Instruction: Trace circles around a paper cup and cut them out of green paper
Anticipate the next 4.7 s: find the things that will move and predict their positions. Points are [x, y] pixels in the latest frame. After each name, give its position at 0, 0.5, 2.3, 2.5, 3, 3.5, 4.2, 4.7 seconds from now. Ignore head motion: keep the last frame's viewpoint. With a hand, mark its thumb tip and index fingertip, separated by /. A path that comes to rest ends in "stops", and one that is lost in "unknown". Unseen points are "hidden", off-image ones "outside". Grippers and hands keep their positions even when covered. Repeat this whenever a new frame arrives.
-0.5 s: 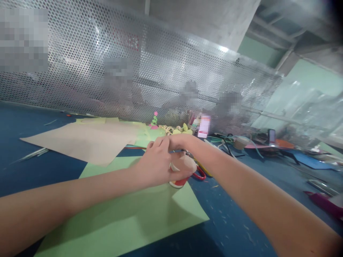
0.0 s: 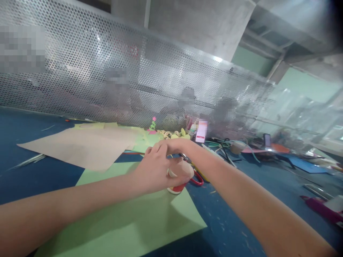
red and white paper cup: [180, 177] [179, 177] [195, 153] [195, 152] [202, 148] [191, 155] [177, 164] [177, 164]
large green paper sheet: [126, 213] [126, 213] [126, 213] [133, 204] [141, 179] [140, 164] [139, 160] [139, 160]
left hand: [188, 179]/[184, 161] [188, 180]/[183, 163] [181, 207]/[177, 201] [150, 171]/[152, 168] [151, 147]/[154, 150] [150, 140]/[158, 135] [159, 177]/[164, 168] [185, 171]/[177, 144]
right hand: [150, 143]/[149, 142] [187, 131]/[188, 140] [193, 157]/[201, 146] [193, 156]/[202, 147] [200, 151]/[210, 145] [189, 161]/[197, 148] [176, 172]/[180, 152] [178, 171]/[182, 150]

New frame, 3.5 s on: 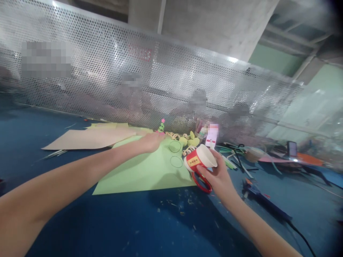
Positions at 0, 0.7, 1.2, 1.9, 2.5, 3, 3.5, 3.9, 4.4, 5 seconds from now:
red and white paper cup: [200, 159] [184, 167] stops
white marker pen: hidden hidden hidden [203, 170] [200, 171] [200, 180] [199, 187] [194, 194] [181, 196] [182, 190]
left hand: [159, 141]/[167, 137] [165, 179]/[171, 170] [193, 175]/[185, 146] [193, 175]/[190, 162] [194, 177]/[188, 159] [192, 170]/[186, 157] stops
right hand: [197, 166]/[206, 152] [183, 176]/[187, 155] [185, 175]/[191, 153] [205, 163]/[204, 168] [202, 166]/[204, 170] [204, 178]/[203, 181] [204, 190]/[201, 193] [199, 200]/[195, 205] [185, 203]/[184, 212] [187, 194]/[184, 200]

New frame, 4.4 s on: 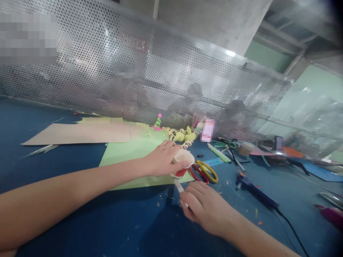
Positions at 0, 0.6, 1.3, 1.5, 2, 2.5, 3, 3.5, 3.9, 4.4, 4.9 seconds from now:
white marker pen: [181, 190] [181, 184] [209, 164] hidden hidden hidden hidden hidden hidden hidden hidden
right hand: [185, 197]/[184, 206] [187, 188]/[183, 194] [216, 159]/[217, 166] unknown

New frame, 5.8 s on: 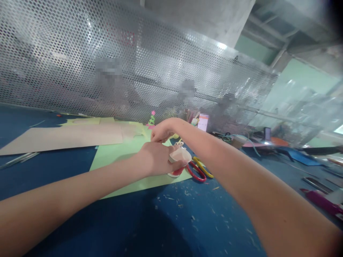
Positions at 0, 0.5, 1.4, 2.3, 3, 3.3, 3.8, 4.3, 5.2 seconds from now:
red and white paper cup: [179, 161] [179, 161] [180, 162] [180, 162] [180, 162] [176, 145] [147, 120] [149, 136] [151, 138]
white marker pen: hidden hidden [180, 142] [195, 160] [202, 158] [207, 142] [201, 142] [192, 147] [177, 141]
left hand: [187, 161]/[176, 145] [187, 161]/[176, 145] [189, 161]/[178, 147] [187, 161]/[179, 146] [188, 161]/[181, 147] [180, 135]/[173, 135] [140, 106]/[145, 118] [159, 130]/[149, 129] [157, 137]/[149, 129]
right hand: [155, 148]/[158, 145] [156, 144]/[161, 143] [175, 140]/[181, 146] [202, 153]/[200, 161] [208, 148]/[209, 156] [219, 134]/[215, 144] [207, 144]/[209, 148] [196, 151]/[195, 149] [184, 142]/[182, 141]

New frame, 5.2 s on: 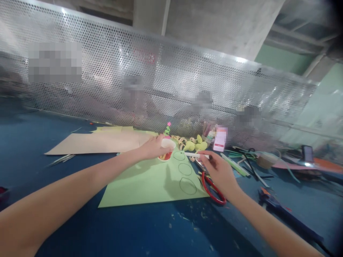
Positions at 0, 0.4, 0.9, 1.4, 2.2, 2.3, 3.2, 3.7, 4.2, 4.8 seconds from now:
white marker pen: [193, 155] [186, 147] [186, 148] [182, 152] [180, 158] [177, 160] [164, 165] [163, 161] [164, 162] [181, 155]
right hand: [201, 156]/[198, 155] [189, 142]/[190, 145] [190, 144]/[190, 147] [181, 152]/[180, 154] [179, 157]/[177, 159] [176, 159]/[174, 161] [165, 167]/[163, 168] [166, 163]/[164, 163] [166, 164]/[165, 165] [183, 153]/[182, 155]

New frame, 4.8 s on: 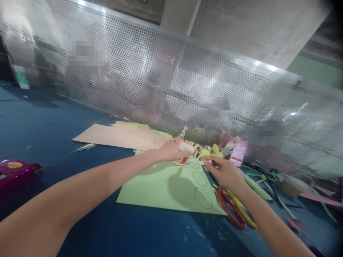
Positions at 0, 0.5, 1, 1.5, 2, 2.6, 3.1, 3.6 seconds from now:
white marker pen: [202, 163] [188, 149] [178, 137] hidden hidden [171, 137] [183, 139] hidden

